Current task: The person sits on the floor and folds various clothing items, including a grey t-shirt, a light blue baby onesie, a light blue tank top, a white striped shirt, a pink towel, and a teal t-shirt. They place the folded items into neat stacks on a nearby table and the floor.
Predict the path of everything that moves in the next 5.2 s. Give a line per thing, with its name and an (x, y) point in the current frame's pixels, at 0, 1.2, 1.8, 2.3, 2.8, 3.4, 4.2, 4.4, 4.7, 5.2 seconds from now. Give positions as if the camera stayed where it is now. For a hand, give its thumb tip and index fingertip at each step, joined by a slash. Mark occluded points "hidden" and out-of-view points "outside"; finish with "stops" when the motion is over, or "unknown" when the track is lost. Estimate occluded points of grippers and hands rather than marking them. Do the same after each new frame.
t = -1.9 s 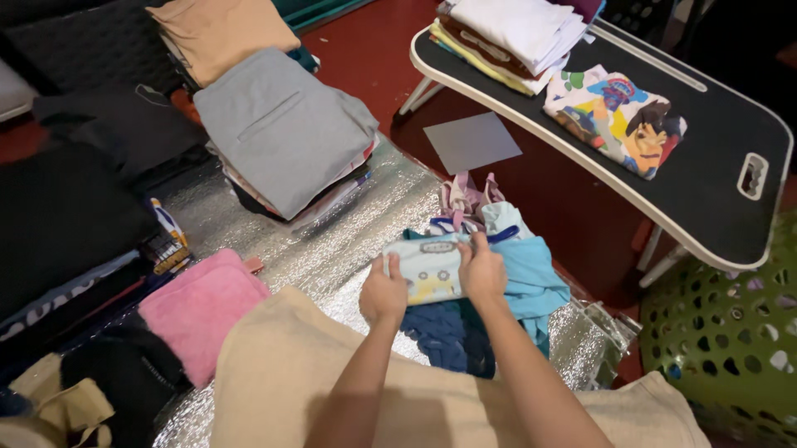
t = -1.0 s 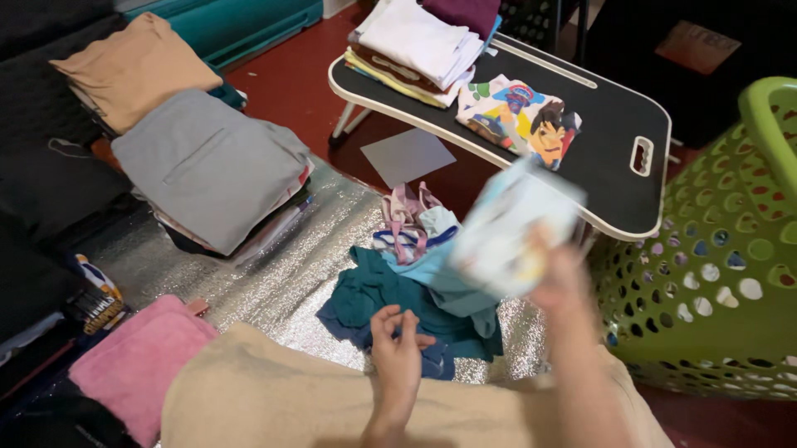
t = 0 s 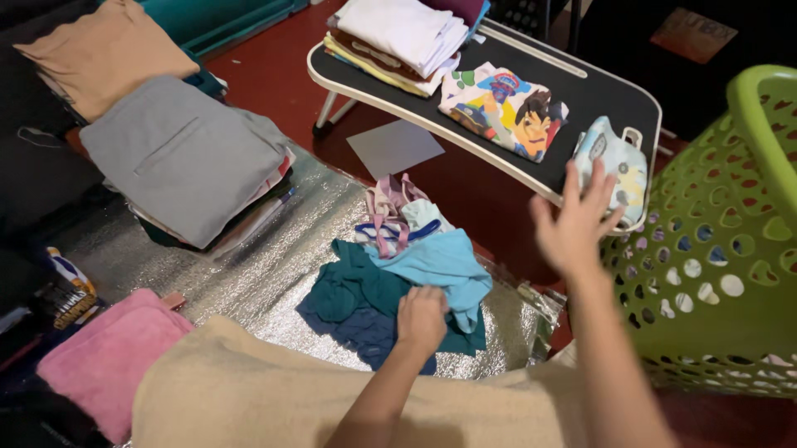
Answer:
turquoise blue tank top: (442, 268) (392, 329) (402, 301) (422, 301) (401, 315) (390, 290) (340, 342) (361, 363) (386, 336) (355, 286)
left hand: (442, 307)/(443, 303) (397, 275)/(426, 281) outside (427, 340)/(428, 333) (369, 342)/(370, 323) (320, 268)/(344, 265) (176, 301)/(267, 253) (301, 308)/(345, 307) (288, 318)/(297, 318) (221, 195)/(260, 195)
right hand: (535, 200)/(573, 167) (400, 268)/(383, 262) (386, 258)/(376, 242) (392, 234)/(384, 203) (435, 248)/(394, 260) (494, 245)/(455, 232) (438, 340)/(382, 348) (416, 337)/(401, 325) (501, 260)/(482, 267) (477, 315)/(495, 300)

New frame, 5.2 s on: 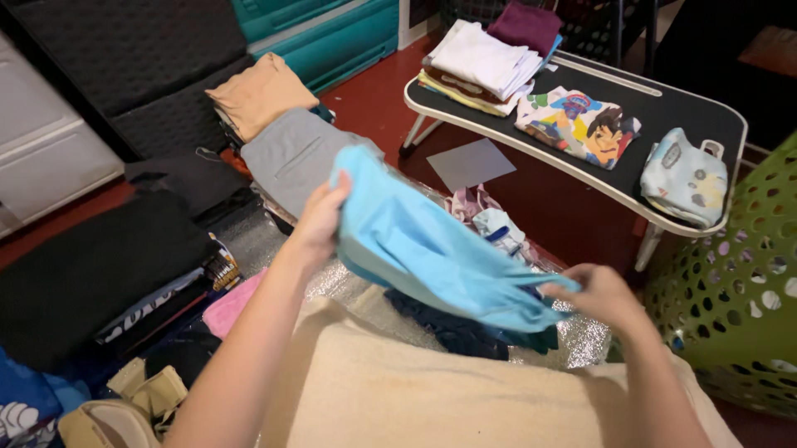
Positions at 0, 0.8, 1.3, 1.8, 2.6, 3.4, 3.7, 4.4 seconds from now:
turquoise blue tank top: (436, 255) (446, 239) (516, 208) (467, 237) (439, 272) (443, 281) (446, 281) (436, 300)
left hand: (345, 174)/(367, 179) (337, 128)/(342, 144) (332, 149)/(351, 163) (341, 136)/(353, 129) (426, 338)/(405, 339) (388, 312)/(379, 302) (388, 326)/(376, 318) (364, 345)/(363, 346)
right hand: (542, 294)/(560, 285) (561, 216)/(551, 217) (738, 146)/(694, 170) (617, 149)/(610, 155) (469, 343)/(481, 341) (504, 330)/(499, 323) (511, 307)/(508, 303) (515, 348)/(528, 325)

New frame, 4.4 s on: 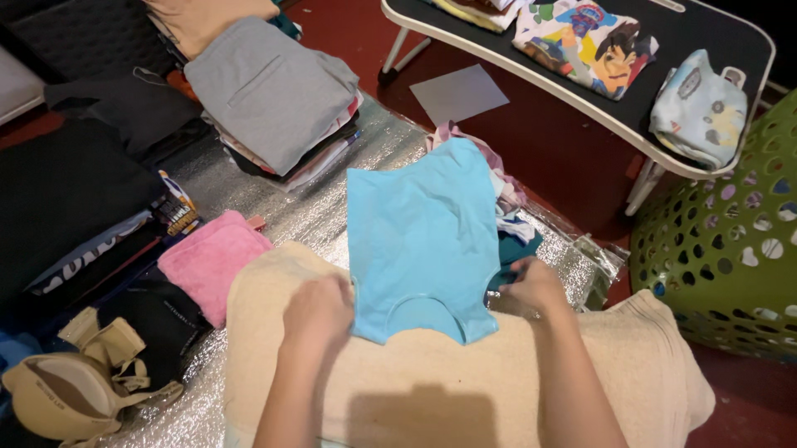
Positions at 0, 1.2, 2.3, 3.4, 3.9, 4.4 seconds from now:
turquoise blue tank top: (421, 245) (437, 200) (440, 190) (442, 181) (443, 186) (454, 205)
left hand: (342, 293)/(341, 293) (327, 198)/(327, 190) (320, 141)/(329, 135) (317, 128)/(328, 119) (313, 157)/(319, 131) (292, 177)/(297, 166)
right hand: (500, 293)/(514, 270) (522, 196)/(521, 192) (569, 151)/(560, 132) (590, 124)/(576, 99) (577, 190)/(562, 154) (625, 179)/(620, 175)

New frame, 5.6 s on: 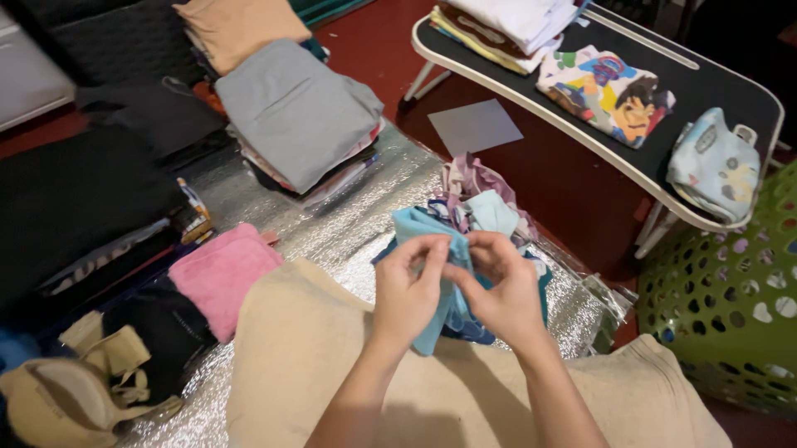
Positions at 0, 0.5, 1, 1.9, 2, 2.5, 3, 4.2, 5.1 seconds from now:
turquoise blue tank top: (436, 268) (431, 293) (399, 313) (297, 382) (293, 371) (297, 343) (298, 335) (549, 71) outside
left hand: (446, 246)/(452, 241) (394, 308)/(385, 270) (343, 341)/(318, 296) outside/(260, 440) outside/(242, 422) (245, 338)/(242, 336) (241, 335)/(233, 352) (449, 44)/(469, 51) (473, 16)/outside
right hand: (453, 269)/(465, 244) (471, 269)/(479, 263) (474, 257)/(482, 247) (371, 410)/(359, 414) (371, 397)/(356, 399) (329, 291)/(330, 284) (331, 309)/(354, 292) (597, 75)/(582, 62) (492, 5)/outside

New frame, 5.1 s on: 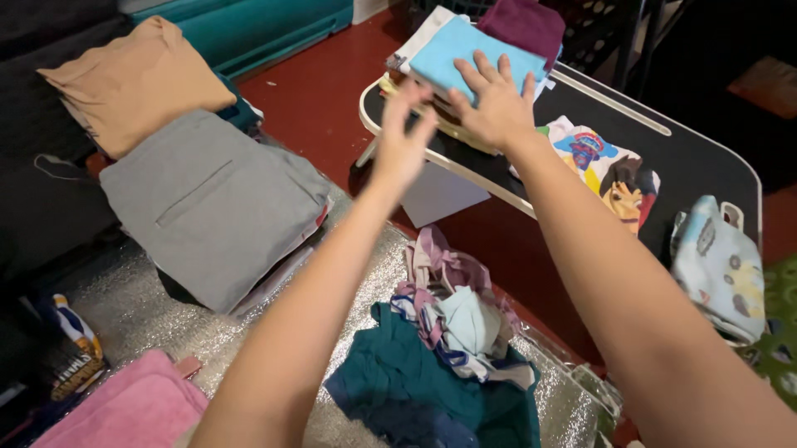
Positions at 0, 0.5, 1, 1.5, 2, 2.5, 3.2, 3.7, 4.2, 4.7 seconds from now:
turquoise blue tank top: (473, 62) (480, 94) stops
pale blue baby shorts: (472, 321) (464, 330) (462, 330) (485, 403) outside outside outside outside outside outside
left hand: (432, 114)/(427, 91) (446, 314)/(444, 312) (471, 380)/(470, 364) (442, 409)/(442, 390) (429, 428)/(461, 409) outside outside/(470, 445) outside/(251, 416) outside outside
right hand: (453, 98)/(461, 64) (468, 303)/(483, 311) (461, 343)/(468, 355) (541, 415)/(527, 397) outside outside outside/(463, 445) outside/(569, 444) outside outside

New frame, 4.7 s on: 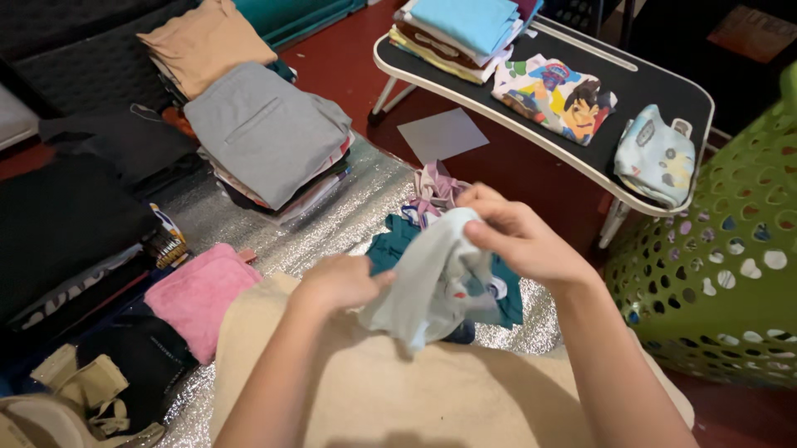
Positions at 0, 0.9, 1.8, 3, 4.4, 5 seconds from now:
pale blue baby shorts: (436, 280) (486, 265) (474, 269) (489, 281) (393, 280) (274, 349)
left hand: (391, 279)/(363, 279) (454, 254)/(443, 246) (393, 220)/(402, 219) (472, 251)/(474, 232) (360, 236)/(345, 213) (214, 438)/(245, 410)
right hand: (468, 227)/(453, 223) (590, 228)/(574, 224) (545, 300)/(556, 284) (499, 238)/(520, 234) (443, 221)/(444, 155) (352, 390)/(332, 377)

